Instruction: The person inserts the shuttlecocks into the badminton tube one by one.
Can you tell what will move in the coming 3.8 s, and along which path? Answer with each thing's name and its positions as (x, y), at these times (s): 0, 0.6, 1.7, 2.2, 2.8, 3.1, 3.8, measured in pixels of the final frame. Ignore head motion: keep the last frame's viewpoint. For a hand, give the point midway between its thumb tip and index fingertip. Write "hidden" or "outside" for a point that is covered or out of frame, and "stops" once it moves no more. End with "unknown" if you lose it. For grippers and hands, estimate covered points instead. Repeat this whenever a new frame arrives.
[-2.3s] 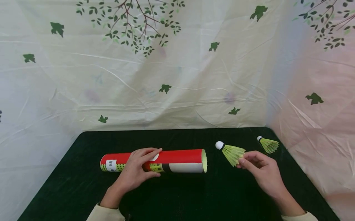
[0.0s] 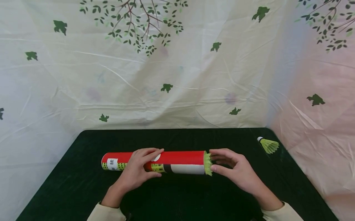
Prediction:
right hand: (212, 158) (211, 156) (207, 156) (209, 158) (249, 143) (267, 141) (271, 144)

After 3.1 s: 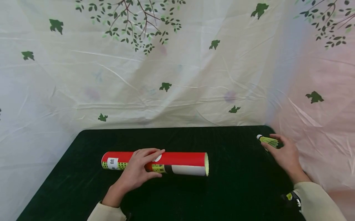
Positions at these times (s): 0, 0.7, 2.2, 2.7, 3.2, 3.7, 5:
yellow shuttlecock: (268, 141) (268, 141) (231, 150) (223, 158) (213, 161) (211, 162) (209, 160)
right hand: (266, 139) (270, 142) (239, 149) (229, 156) (218, 157) (217, 157) (209, 157)

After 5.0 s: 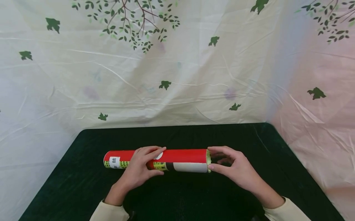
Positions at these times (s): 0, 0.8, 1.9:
red badminton tube: (156, 160) (156, 159) (151, 152)
left hand: (165, 160) (167, 159) (165, 152)

